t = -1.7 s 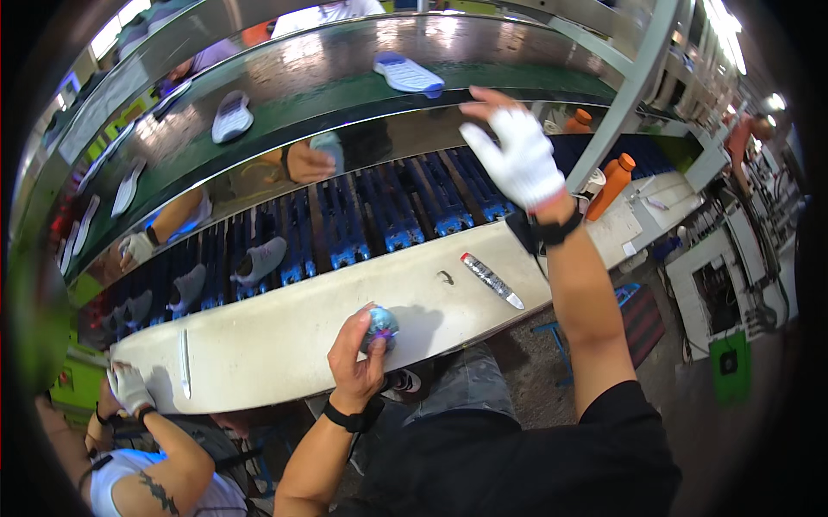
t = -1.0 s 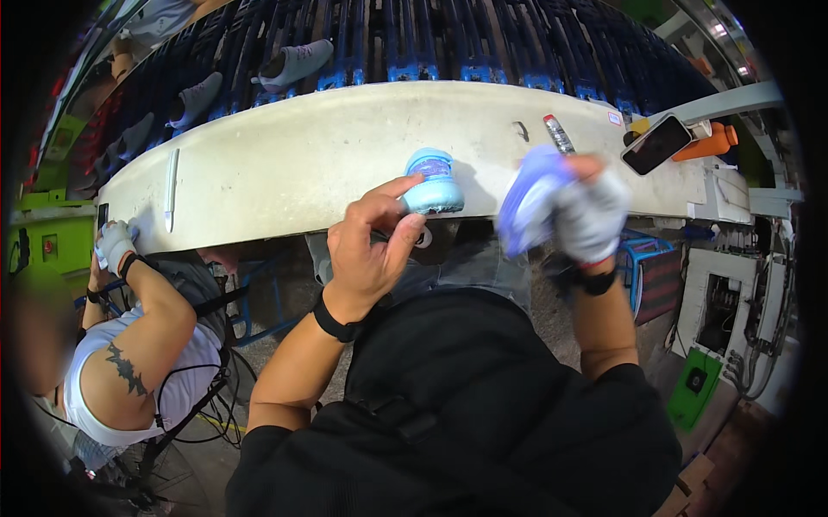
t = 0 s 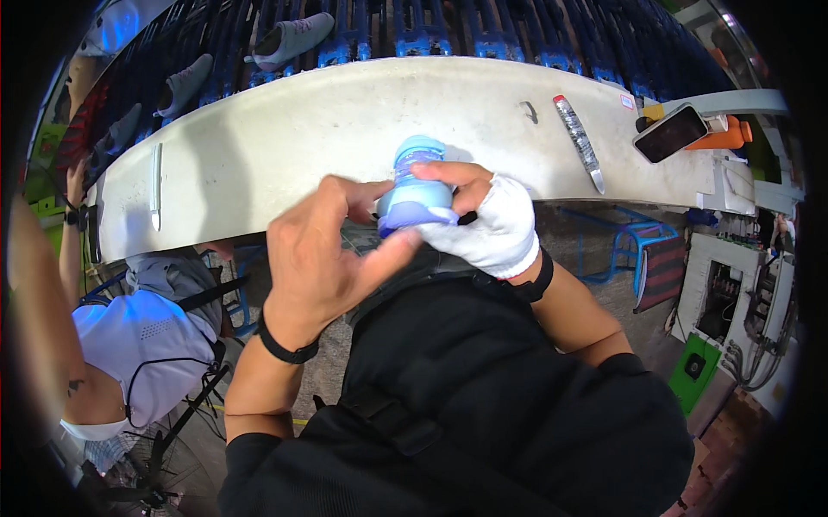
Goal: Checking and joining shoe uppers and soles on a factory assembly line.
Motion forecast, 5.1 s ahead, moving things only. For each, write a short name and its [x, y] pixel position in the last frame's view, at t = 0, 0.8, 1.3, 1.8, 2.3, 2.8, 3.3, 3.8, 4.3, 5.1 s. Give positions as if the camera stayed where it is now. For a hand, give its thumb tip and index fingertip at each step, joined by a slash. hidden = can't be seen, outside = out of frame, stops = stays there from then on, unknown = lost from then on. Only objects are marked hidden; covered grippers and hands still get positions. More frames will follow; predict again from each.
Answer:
light blue shoe upper: [419, 178] [413, 191] [487, 191] [475, 198] [408, 152] [426, 113] [482, 167] [398, 193] [474, 164] hidden
purple and white shoe sole: [417, 218] [415, 232] [497, 227] [485, 230] [443, 145] [454, 125] [496, 165] [410, 227] [476, 147] hidden
light blue shoe upper: [291, 39] [291, 39] [291, 39] [291, 39] [291, 39] [291, 39] [291, 39] [291, 39] [291, 39] [354, 19]
left hand: [414, 235]/[375, 200] [412, 244]/[393, 171] [485, 235]/[469, 216] [436, 225]/[446, 186] [418, 197]/[402, 129] [432, 159]/[399, 100] [461, 198]/[473, 125] [412, 232]/[384, 181] [364, 76]/[335, 43] [320, 39]/[324, 44]
right hand: [418, 227]/[461, 211] [431, 230]/[452, 190] [481, 259]/[502, 182] [502, 234]/[527, 207] [391, 200]/[393, 93] [445, 87]/[429, 70] [497, 144]/[474, 93] [442, 227]/[441, 174] [501, 144]/[515, 116] unknown

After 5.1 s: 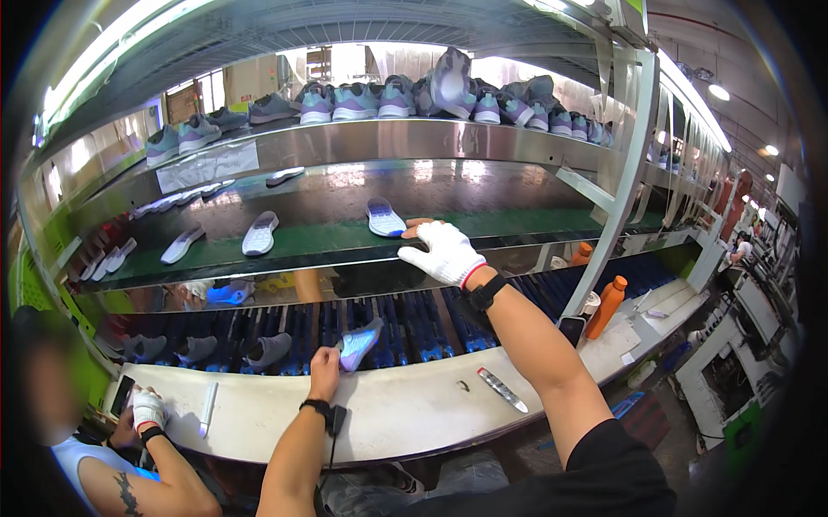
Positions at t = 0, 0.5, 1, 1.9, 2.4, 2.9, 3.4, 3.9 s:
light blue shoe upper: [452, 75] [452, 75] [429, 72] hidden hidden hidden hidden hidden
light blue shoe upper: [360, 344] [362, 414] [337, 418] [383, 406] [394, 408] [388, 408] [390, 418] [393, 425]
purple and white shoe sole: [384, 217] [384, 217] [384, 217] [428, 339] [405, 436] [396, 435] [384, 448] [388, 456]
left hand: [335, 350]/[336, 353] [334, 416]/[328, 410] [398, 427]/[393, 403] [399, 445]/[403, 425] [404, 450]/[389, 444] [398, 448]/[375, 445] [405, 470]/[378, 414] [387, 469]/[375, 435]
right hand: [403, 255]/[408, 236] [433, 175]/[462, 159] [436, 83]/[475, 64] [476, 339]/[488, 319] [414, 454]/[421, 436] [397, 451]/[420, 439] [384, 468]/[395, 448] [404, 464]/[417, 453]

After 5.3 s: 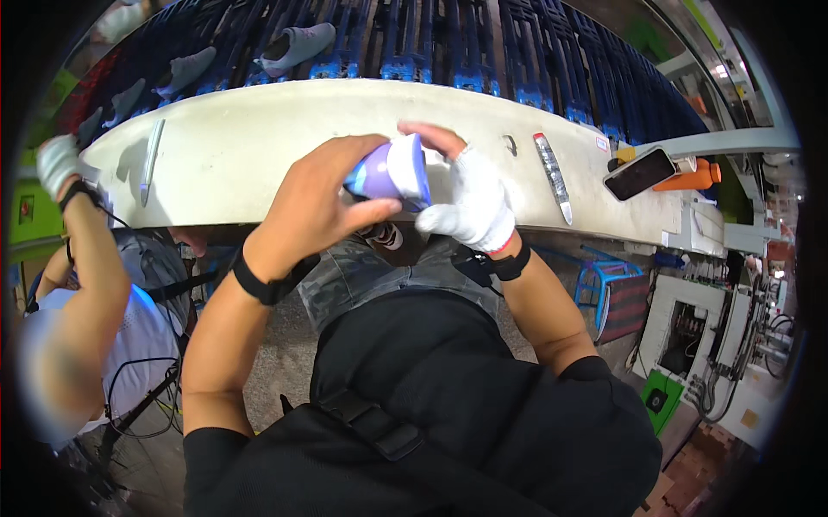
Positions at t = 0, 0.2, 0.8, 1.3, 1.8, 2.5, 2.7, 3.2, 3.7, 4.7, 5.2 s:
light blue shoe upper: [373, 173] [379, 151] [463, 156] [401, 205] [446, 186] hidden hidden hidden hidden hidden hidden
purple and white shoe sole: [410, 172] [421, 137] [485, 154] [405, 239] [449, 227] hidden hidden hidden hidden hidden hidden
light blue shoe upper: [298, 47] [298, 47] [298, 47] [298, 47] [298, 47] [331, 49] [313, 56] [315, 143] [423, 179] [426, 180] [409, 178]
purple and white shoe sole: hidden hidden hidden hidden hidden hidden hidden hidden [493, 158] [428, 224] [394, 221]
left hand: [392, 210]/[387, 145] [397, 196]/[380, 130] [458, 190]/[450, 136] [407, 288]/[409, 172] [392, 171]/[370, 119] [300, 54]/[293, 53] [266, 67]/[281, 72] [356, 167]/[374, 136] [398, 215]/[418, 185] [420, 236]/[388, 222] [394, 261]/[377, 162]
right hand: [423, 175]/[420, 132] [390, 139]/[401, 101] [511, 122]/[462, 91] [419, 244]/[429, 190] [427, 255]/[471, 169] unknown

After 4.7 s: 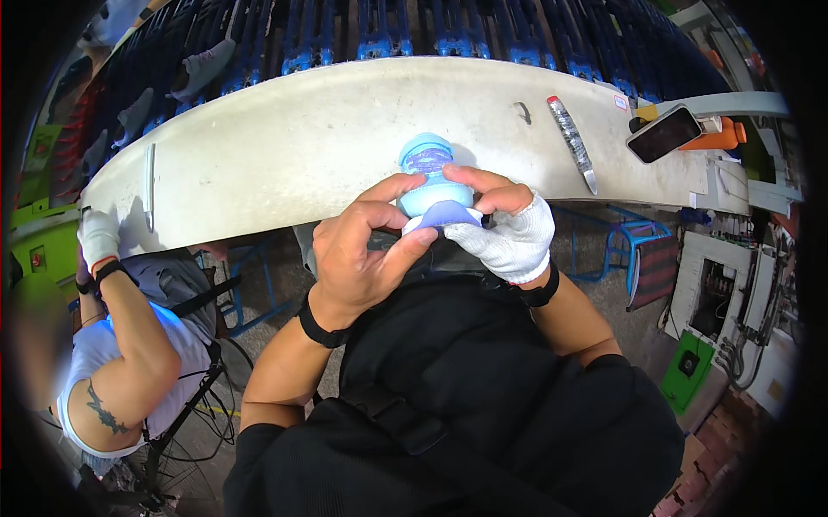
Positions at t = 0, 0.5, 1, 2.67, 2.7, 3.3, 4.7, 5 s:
light blue shoe upper: [431, 176] [409, 177] [384, 195] [392, 158] [393, 154] [425, 121] [382, 199] [377, 166]
purple and white shoe sole: [442, 217] [412, 213] [401, 226] [437, 159] [439, 156] [452, 119] [395, 227] [396, 192]
left hand: [435, 228]/[399, 218] [410, 260]/[376, 157] [392, 244]/[352, 169] [403, 189]/[382, 115] [406, 185]/[382, 110] [425, 161]/[397, 97] [379, 244]/[355, 182] [355, 214]/[328, 122]
right hand: [442, 232]/[477, 208] [398, 237]/[438, 216] [411, 222]/[429, 203] [417, 212]/[416, 102] [411, 213]/[410, 96] [438, 90]/[430, 70] [418, 227]/[411, 166] [415, 189]/[410, 146]

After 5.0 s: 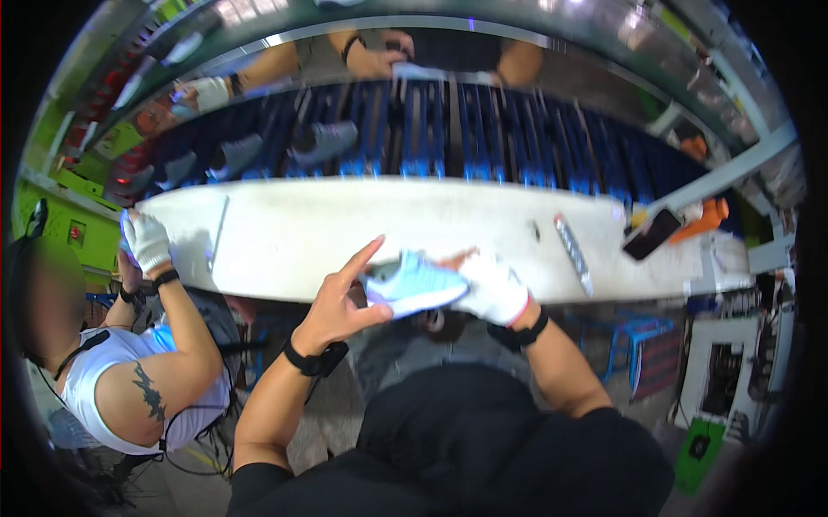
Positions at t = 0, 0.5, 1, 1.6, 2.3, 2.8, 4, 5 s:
light blue shoe upper: [411, 280] outside hidden hidden hidden hidden hidden hidden
purple and white shoe sole: [424, 302] outside hidden hidden hidden hidden hidden hidden
light blue shoe upper: [323, 141] [343, 151] [331, 160] [376, 253] [429, 278] [439, 287] [393, 300] [479, 314]
purple and white shoe sole: hidden outside outside outside [483, 315] [445, 321] [403, 320] [485, 340]
left hand: [393, 315]/[379, 241] [336, 169]/[311, 151] [306, 165]/[298, 171] [370, 247]/[371, 223] [421, 304]/[411, 295] [450, 333]/[421, 319] [394, 338]/[375, 282] [462, 353]/[453, 329]
right hand: [439, 302]/[438, 268] outside [385, 46]/[399, 28] [345, 63]/[370, 37] [509, 313]/[498, 296] [443, 334]/[465, 314] [413, 325]/[425, 303] [484, 365]/[495, 331]

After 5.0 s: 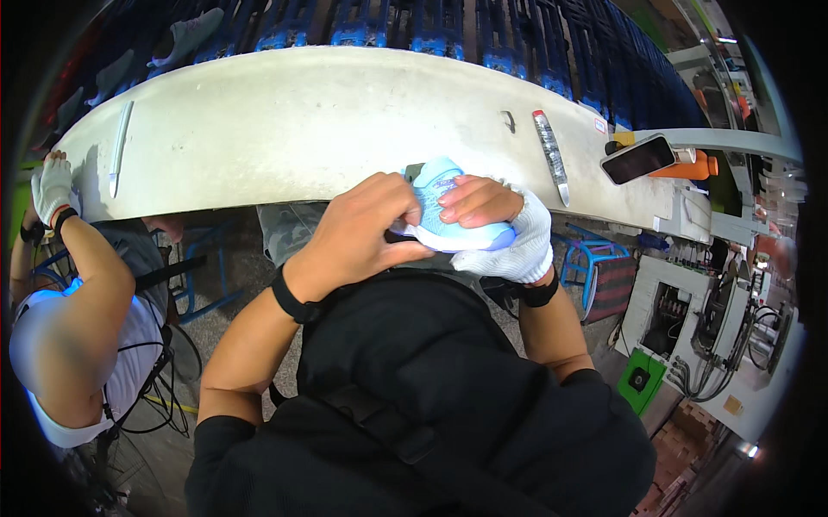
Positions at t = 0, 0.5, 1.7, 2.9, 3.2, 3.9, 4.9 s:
light blue shoe upper: [448, 200] [366, 169] [470, 136] [362, 204] [390, 192] [469, 164] hidden
purple and white shoe sole: [463, 239] [410, 165] [493, 135] [380, 237] [392, 238] [474, 204] hidden
light blue shoe upper: [189, 36] [189, 36] [189, 36] [189, 36] [189, 36] [243, 32] [248, 31]
left hand: [419, 250]/[409, 219] [386, 204]/[378, 131] [459, 164]/[449, 112] [351, 257]/[339, 164] [392, 263]/[365, 150] [229, 55]/[216, 37] [236, 56]/[227, 39]
right hand: [451, 269]/[469, 226] [408, 201]/[414, 118] [497, 111]/[493, 103] [399, 259]/[413, 137] [403, 275]/[437, 165] [444, 196]/[505, 126] unknown

